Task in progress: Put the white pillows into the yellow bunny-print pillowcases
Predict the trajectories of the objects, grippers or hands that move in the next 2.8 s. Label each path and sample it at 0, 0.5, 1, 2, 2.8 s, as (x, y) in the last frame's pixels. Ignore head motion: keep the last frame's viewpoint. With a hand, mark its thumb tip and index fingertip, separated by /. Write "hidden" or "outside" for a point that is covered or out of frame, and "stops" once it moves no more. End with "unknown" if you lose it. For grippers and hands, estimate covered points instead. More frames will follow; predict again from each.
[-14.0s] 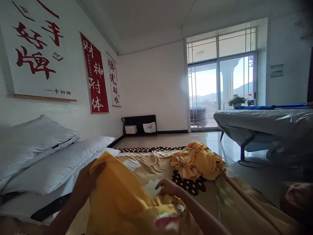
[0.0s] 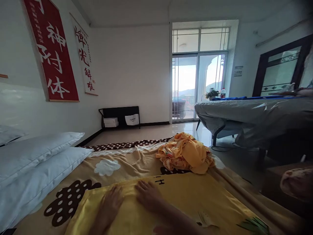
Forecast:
yellow bunny-print pillowcase: (164, 208) (162, 210) (165, 214) (166, 225) (166, 223)
left hand: (121, 200)/(123, 188) (106, 197)/(105, 191) (138, 213)/(142, 198) (122, 207)/(128, 194) (123, 203)/(129, 193)
right hand: (138, 199)/(136, 187) (197, 182)/(195, 174) (149, 219)/(143, 200) unknown

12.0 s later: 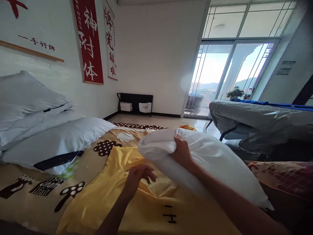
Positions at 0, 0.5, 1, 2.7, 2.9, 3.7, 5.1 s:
yellow bunny-print pillowcase: (142, 199) (145, 190) (118, 189) (131, 185) (129, 186) (132, 190) (129, 181)
white pillow: (208, 166) (211, 174) (213, 181) hidden (206, 180) (208, 170) (213, 181)
left hand: (146, 164)/(153, 173) (154, 203)/(155, 196) (148, 199)/(151, 200) (142, 151)/(143, 152) (138, 155)/(140, 153) (130, 171)/(133, 165) (144, 191)/(141, 194)

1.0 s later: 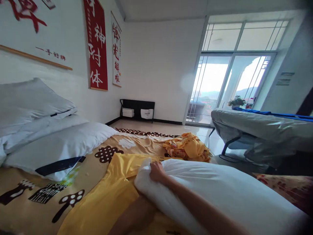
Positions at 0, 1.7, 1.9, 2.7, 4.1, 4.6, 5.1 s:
yellow bunny-print pillowcase: (120, 199) (133, 195) (131, 196) (134, 201) (131, 190) (137, 192) (143, 196)
white pillow: (220, 195) hidden (213, 193) (215, 182) (220, 194) (229, 183) (225, 193)
left hand: (151, 212)/(154, 213) (145, 159)/(145, 160) (141, 163)/(143, 161) (132, 180)/(136, 174) (147, 203)/(144, 206) (180, 199)/(176, 199) (179, 202)/(180, 203)

